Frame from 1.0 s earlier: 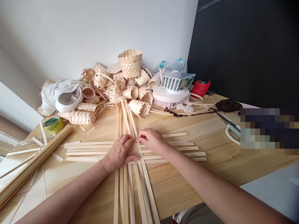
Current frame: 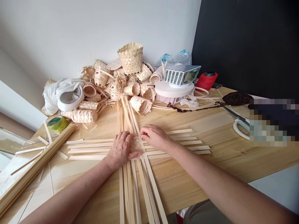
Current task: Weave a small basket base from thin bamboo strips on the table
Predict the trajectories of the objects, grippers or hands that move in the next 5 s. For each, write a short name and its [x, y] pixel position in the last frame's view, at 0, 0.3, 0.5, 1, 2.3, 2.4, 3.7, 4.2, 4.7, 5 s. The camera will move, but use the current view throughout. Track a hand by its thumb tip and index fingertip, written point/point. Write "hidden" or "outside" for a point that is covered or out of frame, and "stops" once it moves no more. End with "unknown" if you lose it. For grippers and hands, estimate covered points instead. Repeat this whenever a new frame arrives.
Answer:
woven bamboo strip basket base: [132, 147] [131, 147] [131, 147] [131, 146] [131, 147] [131, 148] [130, 148] [130, 148] [129, 149] [127, 151]
left hand: [142, 153]/[134, 137] [142, 154]/[135, 138] [142, 153]/[135, 138] [141, 152]/[134, 136] [140, 149]/[131, 136] [133, 140]/[129, 133] [123, 138]/[128, 133] [115, 127]/[115, 122] [114, 129]/[114, 121] [110, 129]/[112, 122]
right hand: [142, 134]/[143, 138] [141, 135]/[143, 138] [140, 135]/[144, 139] [137, 127]/[137, 128] [138, 127]/[135, 126] [136, 126]/[132, 125] [131, 127]/[131, 129] [134, 124]/[134, 124] [123, 127]/[122, 126] [120, 124]/[119, 123]

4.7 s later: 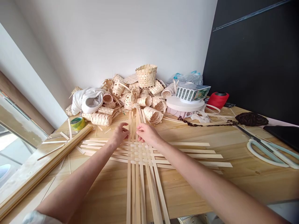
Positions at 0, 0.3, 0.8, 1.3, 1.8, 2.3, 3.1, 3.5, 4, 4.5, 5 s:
left hand: [128, 132]/[129, 126] [125, 132]/[127, 125] [125, 132]/[128, 131] [126, 145]/[129, 144] [128, 145]/[132, 143] [129, 145]/[132, 144] [123, 143]/[128, 144] [123, 143]/[128, 144] [128, 144]/[128, 136] [128, 143]/[129, 136] [128, 145]/[130, 143]
right hand: [136, 132]/[135, 131] [134, 129]/[133, 128] [133, 132]/[130, 128] [131, 137]/[131, 138] [132, 139]/[129, 139] [134, 138]/[132, 139] [132, 135]/[130, 136] [128, 136]/[129, 138] [129, 139]/[129, 139] [130, 137]/[131, 138] [135, 154]/[134, 155]

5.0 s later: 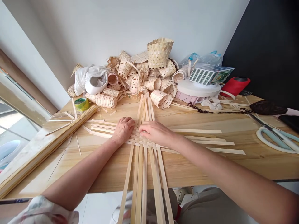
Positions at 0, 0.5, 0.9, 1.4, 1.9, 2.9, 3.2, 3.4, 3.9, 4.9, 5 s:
woven bamboo strip basket base: [145, 137] [142, 139] [141, 143] [136, 143] [160, 144] [144, 143] [144, 144] [144, 144] [144, 143] [139, 137] [139, 136]
left hand: [133, 126]/[135, 125] [124, 145]/[127, 142] [125, 150]/[123, 145] [121, 162]/[116, 150] unknown
right hand: [141, 135]/[140, 135] [148, 144]/[142, 133] [144, 142]/[139, 137] [148, 128]/[135, 129] [177, 168]/[164, 141] [158, 130]/[156, 133] [158, 131]/[157, 135] [159, 131]/[157, 136] [158, 132]/[156, 133] [148, 119]/[146, 116] [146, 119]/[147, 118]

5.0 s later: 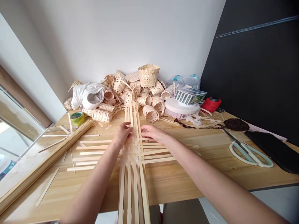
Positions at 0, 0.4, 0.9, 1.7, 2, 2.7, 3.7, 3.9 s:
left hand: [134, 128]/[133, 126] [132, 127]/[129, 133] [131, 128]/[128, 133] [132, 133]/[128, 136] [132, 134]/[129, 137] [128, 132]/[129, 132] [128, 147]/[122, 143] [128, 148]/[122, 142]
right hand: [139, 135]/[140, 134] [134, 138]/[133, 137] [133, 139]/[132, 138] [135, 141]/[131, 138] [134, 142]/[133, 140] [140, 141]/[139, 143] stops

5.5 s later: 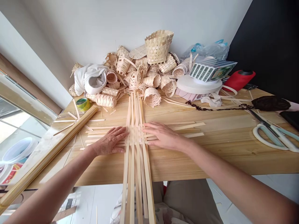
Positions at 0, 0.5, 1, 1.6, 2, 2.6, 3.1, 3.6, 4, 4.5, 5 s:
woven bamboo strip basket base: [135, 136] [136, 136] [136, 136] [142, 133] [141, 131] [143, 134] stops
left hand: [124, 150]/[129, 133] [124, 147]/[129, 134] [124, 145]/[129, 134] [133, 124]/[139, 123] [129, 111]/[128, 107] [133, 112]/[130, 111] [134, 112]/[130, 111] [135, 113]/[132, 110] [135, 119]/[133, 113] [135, 122]/[133, 119] [134, 123]/[131, 121]
right hand: [148, 141]/[141, 132] [149, 142]/[143, 137] [149, 141]/[143, 137] [156, 135]/[149, 131] [148, 117]/[146, 111] [145, 116]/[142, 110] [135, 114]/[133, 110] [134, 113]/[133, 111] [131, 110]/[132, 109] [132, 115]/[132, 113] [132, 115]/[132, 113]

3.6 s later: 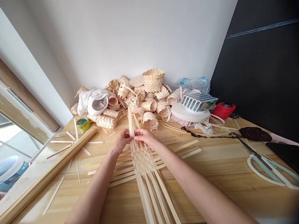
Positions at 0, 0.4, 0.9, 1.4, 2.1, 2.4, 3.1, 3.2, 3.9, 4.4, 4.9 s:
left hand: [135, 138]/[132, 134] [135, 144]/[133, 137] [135, 146]/[134, 144] [134, 147]/[131, 145] [137, 170]/[138, 156] [138, 170]/[137, 157] [138, 169]/[138, 157] [139, 169]/[138, 157] [129, 157]/[133, 150] [130, 157]/[134, 154] [134, 154]/[135, 158]
right hand: [134, 138]/[133, 135] [131, 134]/[133, 133] [132, 139]/[132, 137] [132, 140]/[132, 137] [131, 143]/[134, 142] [132, 144]/[135, 142] [132, 146]/[134, 143] [133, 147]/[133, 144] [132, 149]/[133, 146] [136, 148]/[134, 146] [135, 147]/[133, 145]

